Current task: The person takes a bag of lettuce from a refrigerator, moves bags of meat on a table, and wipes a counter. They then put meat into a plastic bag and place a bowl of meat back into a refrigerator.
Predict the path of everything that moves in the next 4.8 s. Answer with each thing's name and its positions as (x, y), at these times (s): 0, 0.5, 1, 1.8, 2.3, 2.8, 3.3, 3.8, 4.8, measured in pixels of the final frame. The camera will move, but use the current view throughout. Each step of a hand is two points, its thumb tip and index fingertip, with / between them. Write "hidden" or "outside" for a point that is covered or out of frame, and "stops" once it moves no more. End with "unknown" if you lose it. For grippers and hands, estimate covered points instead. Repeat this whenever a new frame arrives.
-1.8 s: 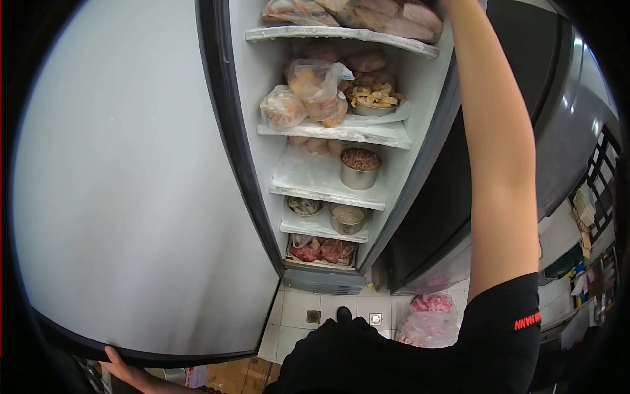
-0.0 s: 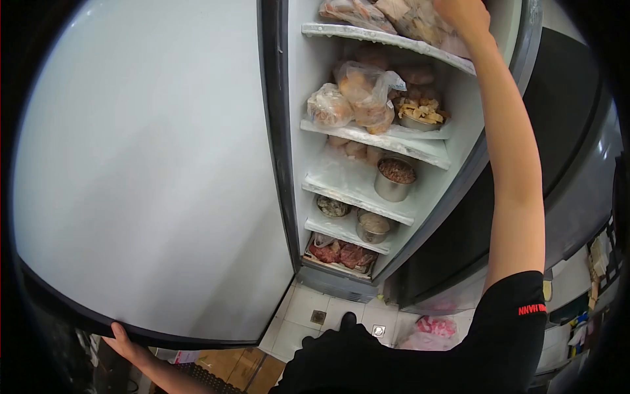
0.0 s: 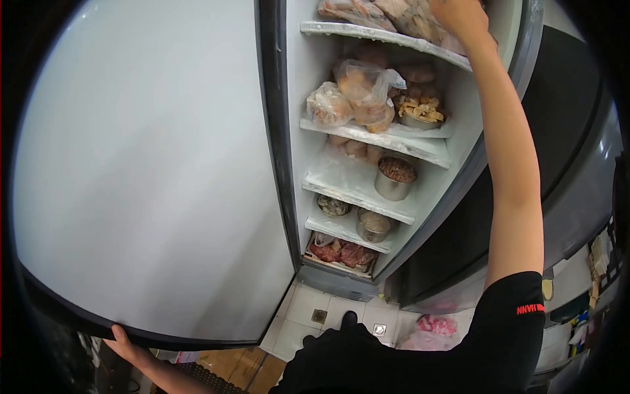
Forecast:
metal bowl of meat pieces: (420, 112) (420, 112) (420, 112) (422, 111) (421, 115) (416, 129) (398, 160) (354, 212) (363, 219)
refrigerator door: (162, 182) (166, 178) (169, 174) hidden hidden hidden (173, 172) (179, 180) (180, 200)

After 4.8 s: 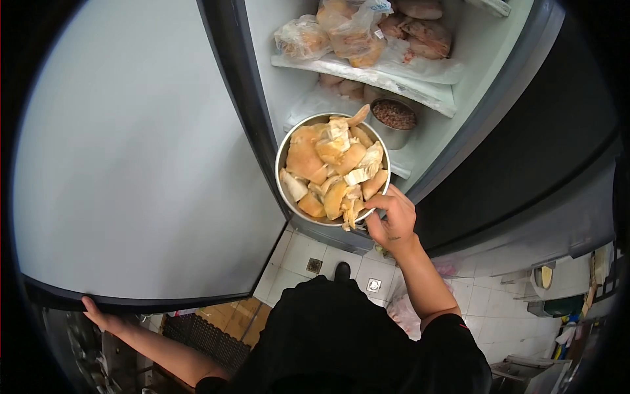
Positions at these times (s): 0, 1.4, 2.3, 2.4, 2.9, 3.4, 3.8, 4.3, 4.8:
metal bowl of meat pieces: (333, 169) (340, 162) (305, 189) (298, 193) (299, 204) (295, 214) (295, 216) (302, 206) (303, 199)
refrigerator door: (143, 158) (148, 158) (180, 142) (194, 141) (290, 113) stops
left hand: (82, 298)/(78, 281) (84, 298)/(78, 282) (91, 231)/(93, 228) (96, 211)/(94, 209) (302, 207)/(282, 196) (302, 220)/(277, 212) (302, 222)/(279, 211) (326, 220)/(272, 207) (328, 226)/(271, 210)
right hand: (369, 205)/(371, 201) (378, 199)/(382, 197) (354, 195)/(355, 191) (350, 195)/(351, 191) (344, 197)/(346, 193) (341, 199)/(342, 195) (345, 198)/(345, 193) stops

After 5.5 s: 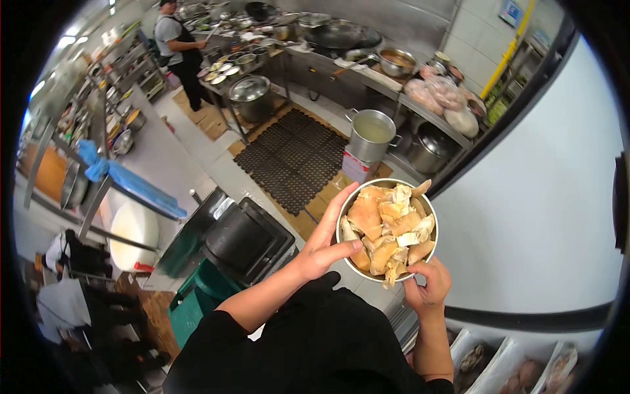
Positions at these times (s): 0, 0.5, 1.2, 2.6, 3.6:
metal bowl of meat pieces: (387, 230) (386, 240) (390, 236) (539, 391) hidden
left hand: (361, 245)/(356, 184) (363, 268)/(348, 198) (365, 261)/(356, 194) (514, 351)/(525, 331) (445, 108)/(449, 108)
right hand: (405, 268)/(413, 268) (410, 273)/(418, 270) (410, 272)/(419, 271) outside unknown

